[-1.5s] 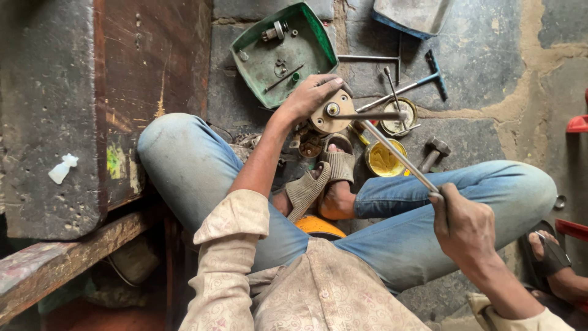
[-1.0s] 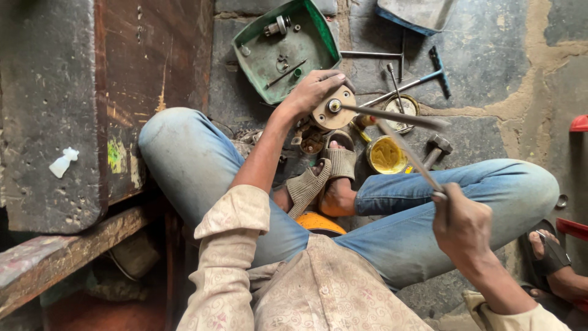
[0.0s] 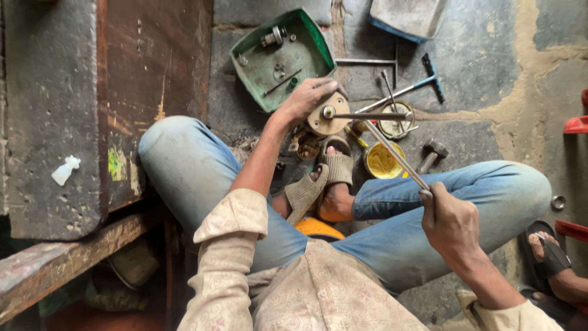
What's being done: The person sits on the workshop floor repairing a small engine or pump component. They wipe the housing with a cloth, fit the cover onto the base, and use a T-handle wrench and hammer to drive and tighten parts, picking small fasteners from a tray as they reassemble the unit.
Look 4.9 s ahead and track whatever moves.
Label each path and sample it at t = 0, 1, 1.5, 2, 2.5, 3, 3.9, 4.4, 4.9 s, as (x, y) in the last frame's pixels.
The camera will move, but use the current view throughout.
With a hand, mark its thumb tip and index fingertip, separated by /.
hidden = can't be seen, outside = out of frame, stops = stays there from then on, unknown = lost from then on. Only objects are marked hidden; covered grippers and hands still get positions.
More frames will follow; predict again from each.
black-handled steel T-wrench: (390, 147) (402, 144) (386, 123) (506, 94) (442, 107) (471, 94) (451, 102) stops
dirty patterned rag: (244, 147) (244, 147) (244, 147) (244, 147) (244, 147) (244, 147) (244, 147) (244, 147) (266, 125)
pair of long thin bolts: hidden hidden hidden hidden hidden (300, 88) (300, 88) (307, 76) (367, 39)
left hand: (336, 86)/(342, 96) (330, 69)/(340, 82) (278, 55)/(338, 73) (296, 57)/(338, 81) (307, 59)/(336, 80) (251, 39)/(270, 37) (221, 54)/(238, 48) (250, 94)/(236, 103) (274, 140)/(256, 140)
right hand: (426, 194)/(432, 200) (436, 188)/(442, 194) (432, 164)/(432, 164) (459, 189)/(461, 193) (465, 147)/(458, 165) (458, 103)/(463, 110) (309, 76)/(302, 62) (313, 65)/(305, 62) (366, 86)/(366, 87)

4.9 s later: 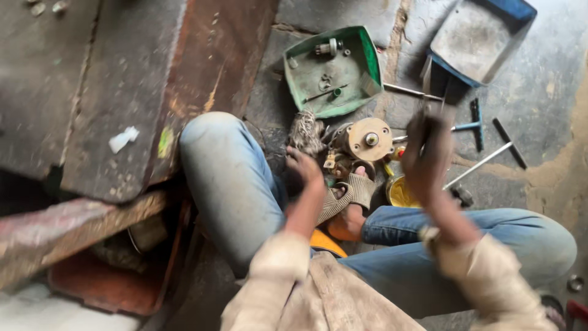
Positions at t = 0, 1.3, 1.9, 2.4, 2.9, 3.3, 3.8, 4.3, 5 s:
dirty patterned rag: (305, 134) (293, 107) (268, 98) (279, 101) (308, 95) (321, 124) (263, 93) (272, 127) (272, 127)
pair of long thin bolts: (427, 78) (379, 122) (353, 130) (336, 140) (368, 148) (397, 154) (439, 164) (407, 149) hidden
left hand: (306, 148)/(289, 143) (288, 100)/(285, 97) (261, 97)/(264, 103) (261, 99)/(267, 97) (268, 108)/(290, 94) (279, 113)/(303, 110) (290, 107)/(278, 93) (330, 132)/(343, 116) (337, 131)/(342, 125)
right hand: (416, 125)/(417, 126) (405, 123)/(399, 111) (383, 131)/(377, 118) (358, 137)/(354, 116) (313, 136)/(315, 123) (301, 171)/(312, 166) (458, 182)/(460, 179) (430, 153)/(425, 147) (395, 154)/(392, 142)

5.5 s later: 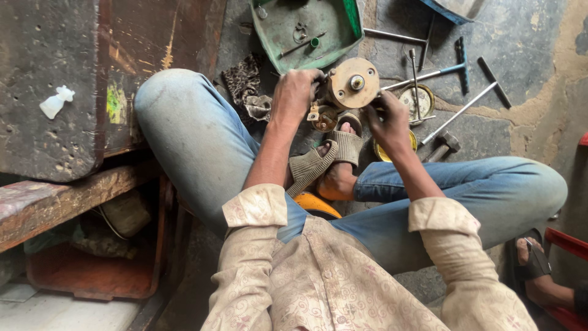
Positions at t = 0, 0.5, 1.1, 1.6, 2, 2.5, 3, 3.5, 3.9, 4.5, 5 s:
left hand: (315, 79)/(320, 74) (340, 71)/(332, 62) (337, 78)/(337, 66) (329, 125)/(316, 89) (308, 100)/(334, 58) (325, 110)/(337, 59) (338, 115)/(340, 59) (336, 109)/(336, 59) (333, 108)/(337, 58) (338, 99)/(343, 53) (353, 62)/(353, 50)
right hand: (367, 107)/(369, 99) (391, 97)/(390, 79) (407, 92)/(391, 88) (415, 76)/(392, 83) (402, 86)/(391, 82) (363, 119)/(358, 48) (361, 121)/(362, 51) (358, 124)/(356, 47) (354, 124)/(356, 50) (357, 110)/(378, 104) (428, 51)/(413, 62)

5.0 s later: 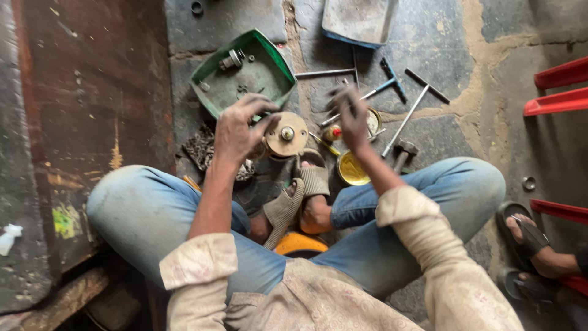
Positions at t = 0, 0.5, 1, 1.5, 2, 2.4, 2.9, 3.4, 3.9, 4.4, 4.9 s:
blue-handled T-wrench: (371, 94) (366, 94) (421, 37) (352, 27) (294, 72) (291, 70) (259, 85) (254, 84) (262, 79) (258, 83) (256, 79)
right hand: (336, 93)/(331, 103) (380, 61)/(397, 75) outside outside (317, 38)/(310, 26) (291, 42)/(300, 2) (279, 32)/outside (272, 67)/(265, 20) (270, 66)/(248, 29) (265, 68)/(240, 14) (267, 60)/(252, 39)

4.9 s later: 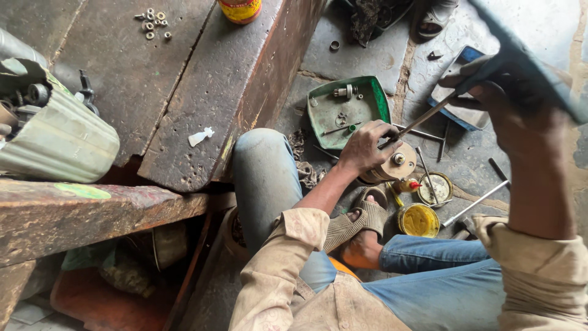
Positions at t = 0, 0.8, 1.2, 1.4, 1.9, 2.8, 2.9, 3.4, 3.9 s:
blue-handled T-wrench: (455, 95) (490, 97) (504, 153) (504, 157) (499, 163) (484, 152) (488, 163) (477, 150) (487, 151)
starter motor with round tan cover: (395, 161) (395, 162) (400, 159) (400, 159) (403, 158) stops
left hand: (400, 145)/(395, 135) (403, 143)/(399, 133) (412, 184)/(410, 171) (410, 180)/(404, 172) (416, 182)/(410, 170) (419, 181)/(421, 167) stops
right hand: (478, 84)/(477, 67) (506, 87)/(513, 78) (522, 141)/(512, 118) (529, 164)/(519, 136) (513, 169)/(508, 146) (482, 160)/(479, 145) (487, 163)/(504, 150) (482, 158)/(488, 131) (471, 164)/(472, 152)

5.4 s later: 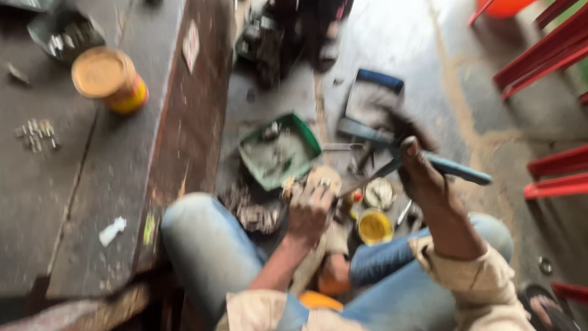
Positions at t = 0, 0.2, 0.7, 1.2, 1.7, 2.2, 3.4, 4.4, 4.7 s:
blue-handled T-wrench: (390, 167) (383, 175) (378, 205) (400, 169) (432, 159) (357, 119) (312, 129) (335, 108) (331, 143)
left hand: (334, 201)/(331, 193) (329, 199)/(320, 171) (326, 209)/(298, 162) (337, 204)/(302, 175) (337, 209)/(307, 163) stops
right hand: (411, 139)/(387, 110) (386, 141)/(381, 140) (396, 233)/(373, 218) (416, 108)/(403, 138) (470, 93)/(429, 142) (389, 83)/(372, 95) (304, 103)/(290, 120) (333, 78)/(350, 62) (351, 151)/(356, 155)

